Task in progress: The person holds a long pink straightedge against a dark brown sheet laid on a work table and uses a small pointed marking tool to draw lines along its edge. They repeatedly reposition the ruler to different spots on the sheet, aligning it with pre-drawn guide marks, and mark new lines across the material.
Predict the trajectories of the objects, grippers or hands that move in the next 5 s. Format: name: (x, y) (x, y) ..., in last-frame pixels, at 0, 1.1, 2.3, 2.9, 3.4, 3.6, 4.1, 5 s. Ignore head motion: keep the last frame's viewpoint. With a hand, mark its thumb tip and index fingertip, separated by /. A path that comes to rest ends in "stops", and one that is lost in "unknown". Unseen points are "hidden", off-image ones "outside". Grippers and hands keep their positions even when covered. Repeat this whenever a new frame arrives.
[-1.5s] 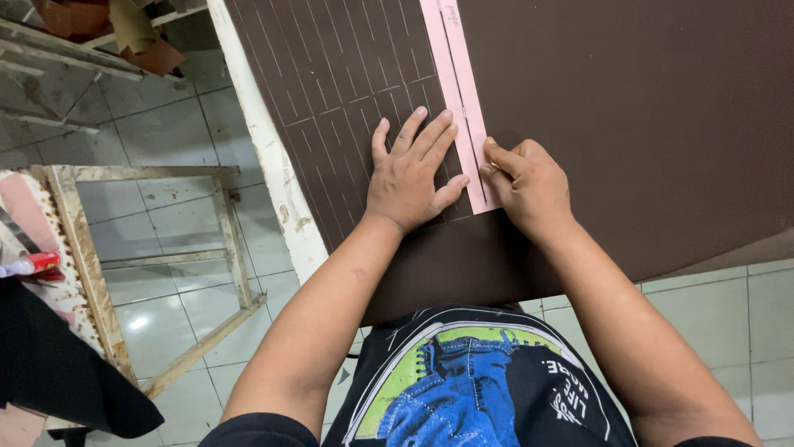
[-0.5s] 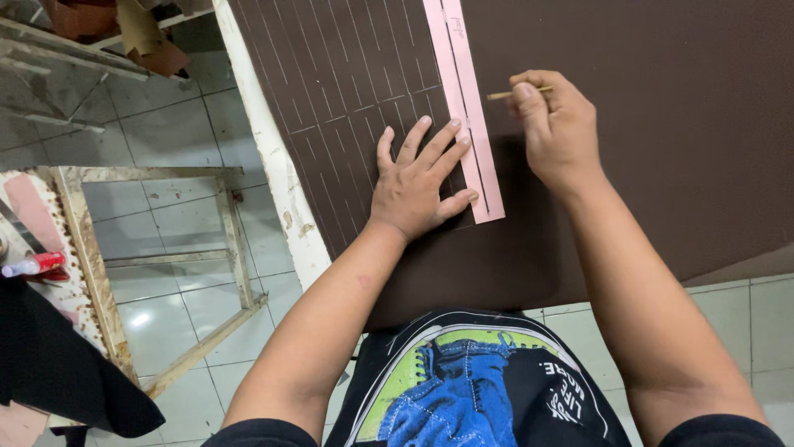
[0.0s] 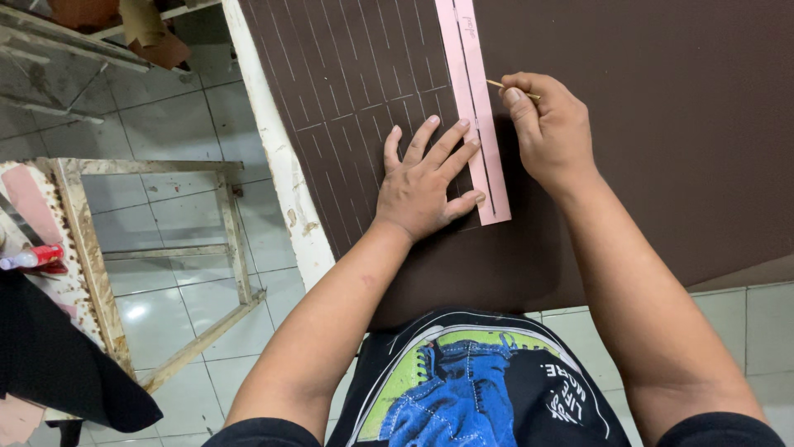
long pink slotted straightedge: (469, 79) (472, 82) (472, 77) (475, 77) (477, 72) (541, 81) (502, 69) (507, 83)
thin gold marking tool: (515, 89) (514, 216) hidden hidden (511, 177) (522, 174) (549, 166) (558, 167)
left hand: (479, 199)/(474, 143) (481, 195)/(476, 141) (485, 200)/(478, 141) (484, 199)/(475, 145) (479, 177)/(473, 124) (477, 175)/(472, 124) (483, 184)/(474, 130) (495, 162)/(480, 110)
right hand: (512, 90)/(509, 81) (514, 224)/(513, 218) (493, 103)/(492, 96) (519, 118)/(513, 108) (487, 174)/(505, 166) (544, 181)/(553, 170) (518, 180)/(535, 155) (524, 180)/(537, 151)

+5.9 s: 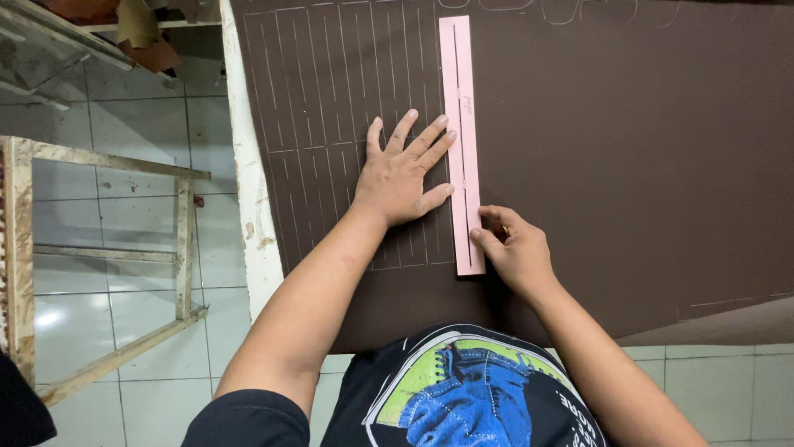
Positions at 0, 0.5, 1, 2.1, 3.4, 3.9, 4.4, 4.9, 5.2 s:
thin gold marking tool: hidden hidden hidden hidden (470, 11) (480, 88) (496, 270) (496, 280) (469, 284)
left hand: (451, 191)/(453, 132) (453, 194)/(450, 131) (453, 177)/(454, 125) (456, 197)/(450, 137) (453, 173)/(471, 126) (456, 191)/(466, 132) (457, 201)/(463, 141) (459, 213)/(467, 134) (459, 214)/(467, 134)
right hand: (474, 231)/(483, 212) (475, 232)/(482, 211) (475, 232)/(484, 210) (496, 209)/(494, 195) outside (481, 80)/(487, 77) (496, 281)/(501, 276) (499, 290)/(504, 286) (480, 305)/(474, 290)

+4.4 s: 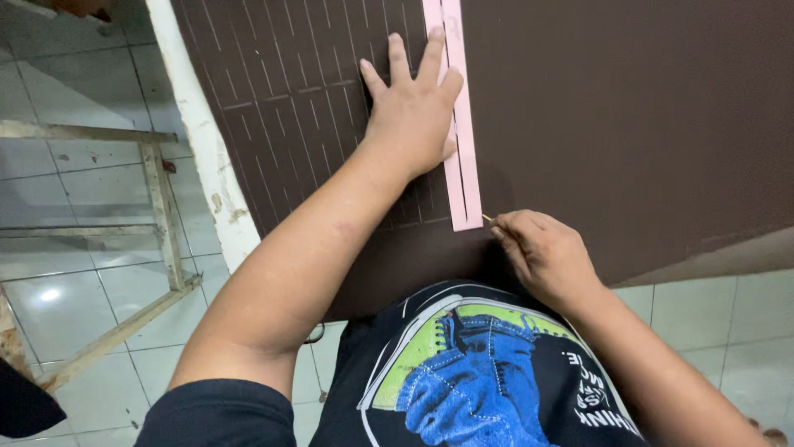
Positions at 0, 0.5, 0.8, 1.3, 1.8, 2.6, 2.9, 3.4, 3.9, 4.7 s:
thin gold marking tool: (494, 221) (494, 232) (466, 239) (480, 218) (495, 157) (496, 141) (497, 135) (492, 109) (487, 83) (478, 39)
left hand: (447, 148)/(451, 75) (451, 161)/(455, 66) (451, 162)/(455, 67) (449, 160)/(454, 73) (447, 149)/(442, 82) (446, 150)/(437, 96) (447, 152)/(437, 95) (449, 152)/(438, 97) stops
right hand: (495, 233)/(500, 228) (498, 242)/(503, 237) (478, 260)/(471, 245) (479, 224)/(483, 215) (487, 161)/(483, 150) (474, 221)/(476, 217) (482, 135)/(477, 125) (471, 123)/(467, 109) (478, 84)/(473, 79) (465, 39)/(464, 31)

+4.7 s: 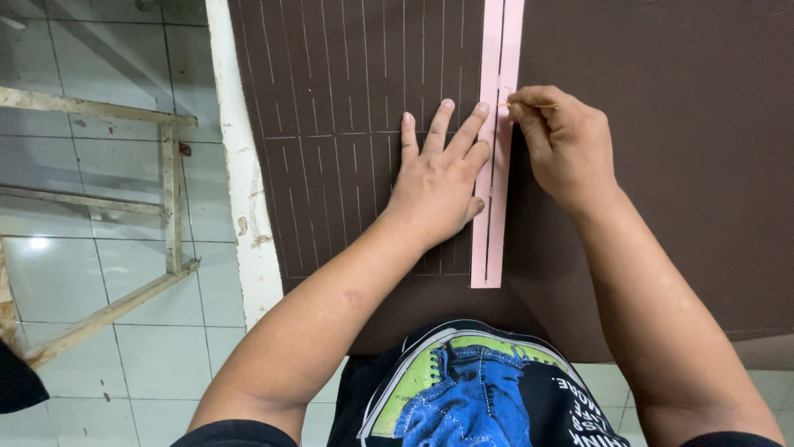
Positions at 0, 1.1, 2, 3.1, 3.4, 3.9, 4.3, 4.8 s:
long pink slotted straightedge: (495, 142) (494, 143) (489, 146) (488, 143) (485, 139) (535, 138) (524, 138) (520, 139)
thin gold marking tool: (528, 106) hidden (547, 159) (565, 167) (523, 210) (560, 200) (550, 201) (547, 201)
left hand: (477, 209)/(480, 154) (479, 208)/(498, 139) (472, 211)/(476, 139) (472, 209)/(477, 132) (468, 206)/(475, 125) (468, 204)/(475, 120) (499, 201)/(507, 117) (502, 202)/(510, 120)
right hand: (515, 104)/(516, 95) outside (530, 161)/(534, 153) (555, 182)/(542, 173) (502, 215)/(504, 201) (533, 212)/(543, 200) (526, 212)/(539, 193) (524, 214)/(538, 195)

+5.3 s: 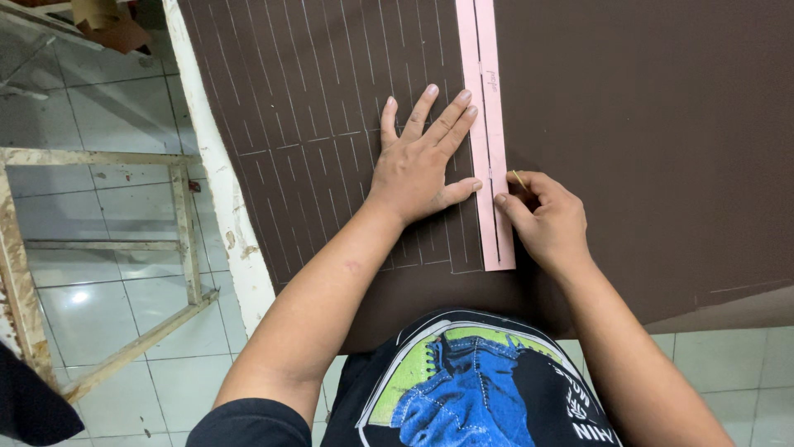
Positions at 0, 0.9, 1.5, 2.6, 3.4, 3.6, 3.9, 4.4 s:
thin gold marking tool: (520, 183) (508, 188) (509, 189) (506, 197) (516, 53) (518, 21) outside outside
left hand: (479, 188)/(471, 109) (478, 185)/(473, 109) (477, 187)/(472, 108) (478, 196)/(472, 111) (474, 197)/(476, 111) (476, 198)/(489, 105) stops
right hand: (501, 197)/(512, 177) (503, 194)/(513, 177) (504, 197)/(511, 180) (497, 204)/(507, 173) (549, 67)/(548, 68) (529, 4)/outside outside outside

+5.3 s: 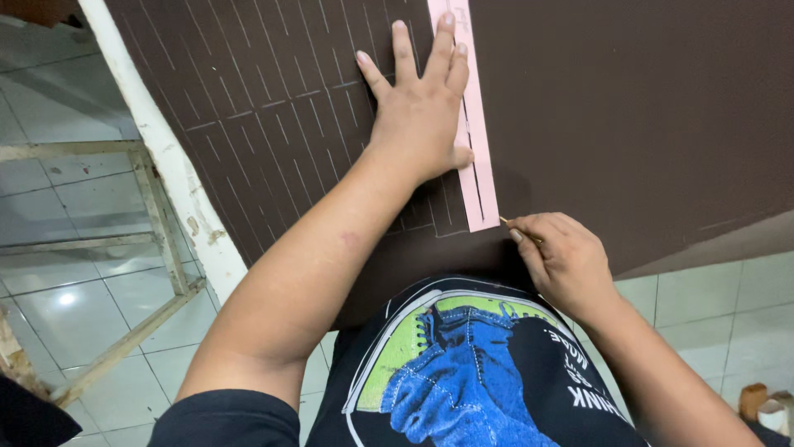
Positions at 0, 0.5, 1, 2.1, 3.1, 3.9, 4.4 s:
thin gold marking tool: (515, 227) (493, 235) (501, 226) (500, 145) (490, 118) outside hidden
left hand: (464, 164)/(457, 47) (461, 162)/(458, 42) (462, 158)/(458, 49) (460, 148)/(446, 78) (456, 149)/(441, 92) (456, 151)/(445, 82) (457, 152)/(447, 90)
right hand: (515, 234)/(514, 227) (498, 251)/(496, 240) (501, 236)/(499, 226) (491, 147)/(488, 140) (478, 116)/(477, 105) outside outside

